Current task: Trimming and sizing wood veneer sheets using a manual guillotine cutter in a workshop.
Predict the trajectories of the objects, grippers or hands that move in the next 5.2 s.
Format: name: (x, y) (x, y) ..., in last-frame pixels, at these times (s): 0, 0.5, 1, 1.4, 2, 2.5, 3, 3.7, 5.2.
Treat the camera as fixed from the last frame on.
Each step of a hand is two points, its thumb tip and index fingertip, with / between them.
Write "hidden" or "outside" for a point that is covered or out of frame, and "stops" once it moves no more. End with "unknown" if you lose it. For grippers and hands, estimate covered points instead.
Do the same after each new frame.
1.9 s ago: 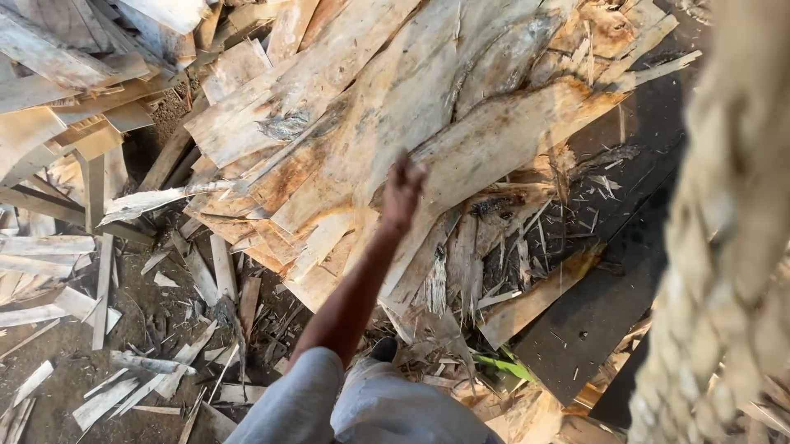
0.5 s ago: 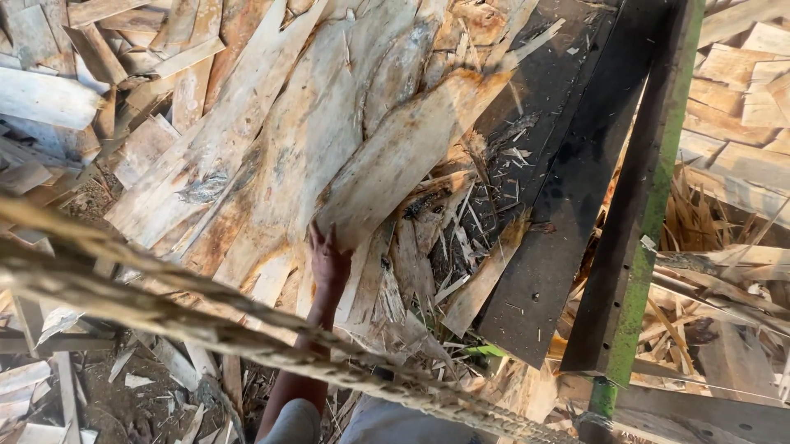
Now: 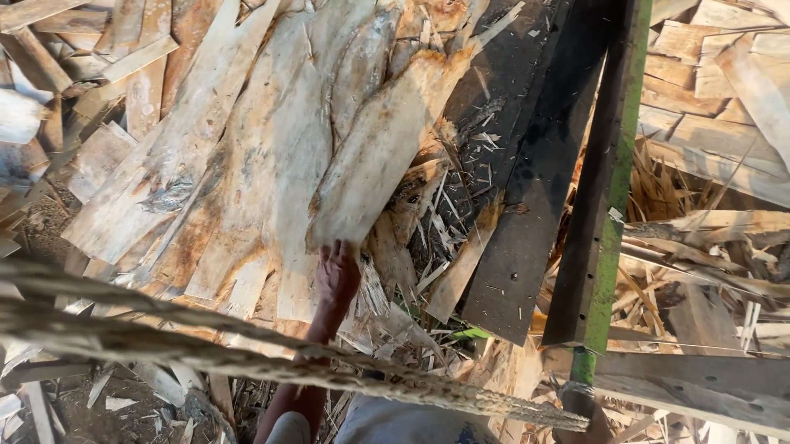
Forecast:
narrow veneer sheet: (380, 148) (446, 157) (534, 211) (544, 213) (550, 208) (551, 199) (545, 198) (420, 228) (429, 163)
green guillotine blade lever: hidden (607, 200) (628, 204) (626, 208) (637, 209) (602, 225) (616, 216) (620, 221) (624, 214)
left hand: (352, 261)/(343, 238) (372, 254)/(377, 248) (469, 308)/(468, 286) (485, 293)/(484, 267) (495, 292)/(492, 266) (492, 290)/(488, 264) (516, 247)/(513, 256) (457, 250)/(457, 250) (456, 236)/(455, 234)

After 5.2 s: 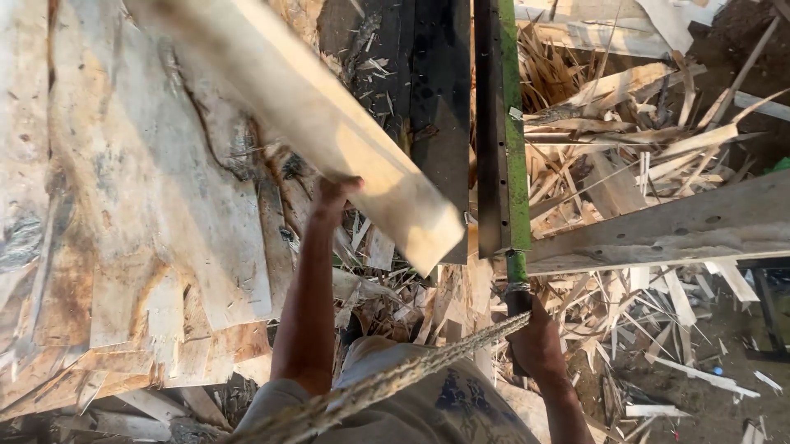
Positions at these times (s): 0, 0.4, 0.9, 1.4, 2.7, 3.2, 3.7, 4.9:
narrow veneer sheet: (302, 111) (376, 201) (343, 202) (319, 177) (344, 193) (350, 217) (207, 275) hidden
wide irregular veneer sheet: (142, 166) (142, 166) (142, 166) (142, 166) (142, 166) (142, 166) (142, 166) (148, 137)
green guillotine blade lever: (506, 111) (506, 116) (504, 116) (508, 122) (521, 117) (491, 77) stops
left hand: (360, 183)/(359, 181) (344, 215)/(333, 195) (337, 222)/(343, 241) (325, 198)/(322, 193) (327, 206)/(320, 199) (338, 249)/(337, 244) (227, 311)/(213, 296) (127, 316)/(121, 295)
right hand: (502, 316)/(510, 302) (498, 319)/(514, 306) (497, 320)/(514, 306) (501, 327)/(520, 308) (519, 315)/(530, 304) (456, 319)/(448, 317) unknown

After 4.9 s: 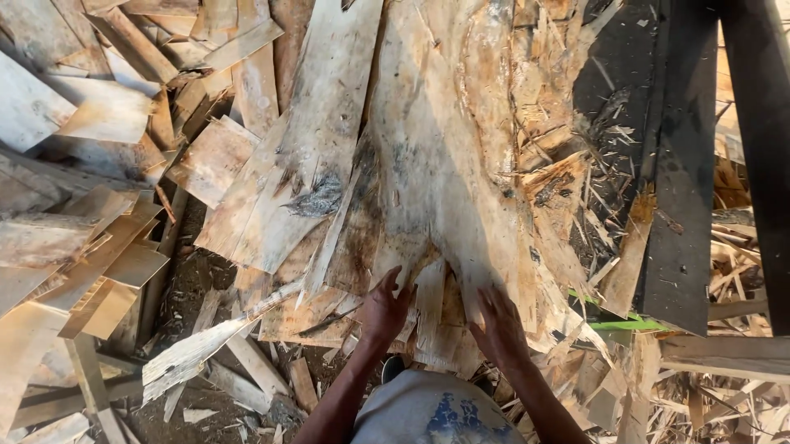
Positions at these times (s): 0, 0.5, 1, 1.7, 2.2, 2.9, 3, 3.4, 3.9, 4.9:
wide irregular veneer sheet: (432, 142) (440, 132) (445, 138) (427, 120) (444, 111) (554, 107) (584, 112) (595, 190) (592, 199) (645, 216)
green guillotine blade lever: (765, 136) (765, 136) (765, 136) (765, 136) (765, 136) (765, 136) (765, 136) (765, 136) (765, 136) outside
left hand: (411, 285)/(396, 265) (393, 253)/(376, 235) (395, 218)/(412, 218) (413, 182)/(405, 191) (425, 178)/(422, 195) (556, 129)/(564, 102) (600, 131)/(614, 109) (597, 291)/(601, 239) (525, 280)/(500, 241) (562, 299)/(544, 269)
right hand: (468, 324)/(481, 287) (483, 302)/(484, 284) (504, 313)/(503, 304) (439, 315)/(467, 276) (452, 309)/(449, 270) (492, 272)/(515, 245) (501, 275)/(522, 253) (492, 330)/(487, 327) (536, 360)/(518, 351) outside

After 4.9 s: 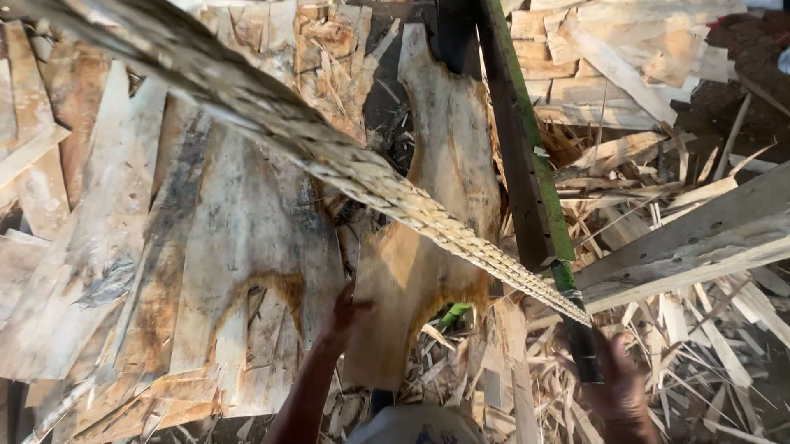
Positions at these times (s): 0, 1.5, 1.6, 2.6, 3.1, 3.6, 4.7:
wide irregular veneer sheet: (444, 197) (434, 205) (431, 205) (414, 202) (428, 161) (430, 205) (457, 205)
green guillotine blade lever: (525, 148) (510, 167) (519, 154) (510, 151) (518, 153) (517, 150) (517, 142)
left hand: (369, 305)/(356, 280) (372, 299)/(363, 274) (362, 308)/(349, 283) (445, 247)/(449, 222) (407, 184)/(411, 181) (396, 254)/(388, 242) (429, 261)/(412, 240)
right hand: (610, 338)/(572, 321) (531, 348)/(544, 331) (548, 346)/(557, 321) (532, 341)/(542, 318) (534, 339)/(543, 316) (538, 330)/(544, 317) (551, 316)/(558, 305)

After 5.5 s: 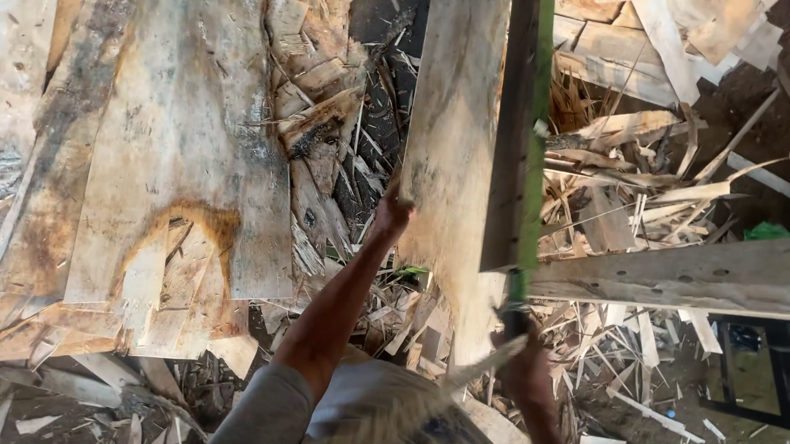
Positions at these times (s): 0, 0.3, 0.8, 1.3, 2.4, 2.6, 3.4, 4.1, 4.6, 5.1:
wide irregular veneer sheet: (454, 154) (458, 134) (430, 135) (340, 193) (228, 132) (282, 132) (326, 123) (284, 79) (359, 110) (367, 165)
green guillotine blade lever: (525, 130) (516, 148) (536, 143) (532, 136) (538, 132) (539, 135) (529, 147) (542, 136) stops
left hand: (410, 207)/(399, 170) (412, 202)/(401, 168) (388, 202)/(384, 175) (208, 225)/(209, 202) (295, 197)/(301, 200) (294, 165)/(289, 163) (309, 144)/(294, 147) (301, 111)/(293, 103) (312, 85)/(299, 40) (332, 217)/(334, 217)
right hand: (500, 338)/(511, 315) (472, 333)/(482, 323) (498, 353)/(503, 332) (502, 352)/(511, 331) (507, 352)/(517, 328) (504, 346)/(513, 323) (498, 343)/(509, 318) (498, 336)/(509, 326) stops

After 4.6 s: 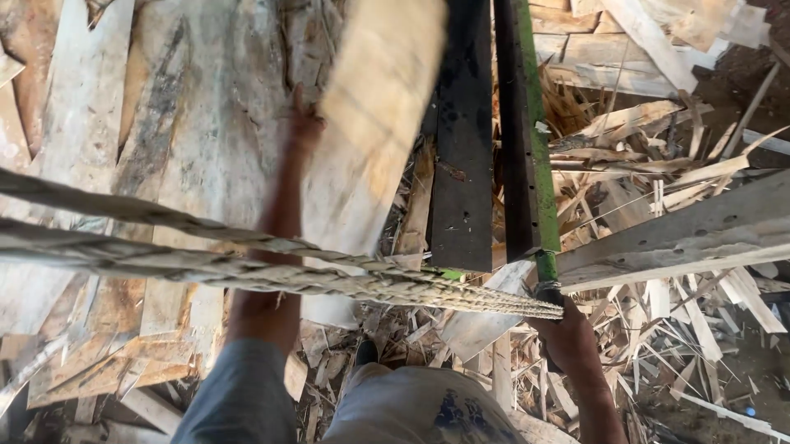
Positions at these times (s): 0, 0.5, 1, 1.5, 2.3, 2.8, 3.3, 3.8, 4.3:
wide irregular veneer sheet: (364, 142) (380, 186) (323, 198) (318, 166) (336, 177) (304, 185) (334, 269) (280, 264) (45, 330)
green guillotine blade lever: (528, 123) (527, 124) (512, 125) (520, 129) (506, 156) (511, 118) (515, 106) stops
left hand: (322, 128)/(306, 95) (356, 237)/(358, 238) (308, 231)/(298, 228) (266, 185)/(246, 184) (279, 193)/(264, 201) (258, 247)/(256, 246) (350, 351)/(350, 342) (205, 424)/(231, 388) outside/(165, 412)
right hand: (529, 317)/(539, 309) (532, 317)/(542, 307) (521, 318)/(532, 303) (524, 316)/(537, 305) (494, 326)/(507, 316) (522, 307)/(520, 302) (371, 305)/(373, 285) (342, 316)/(335, 281) (308, 331)/(300, 311)

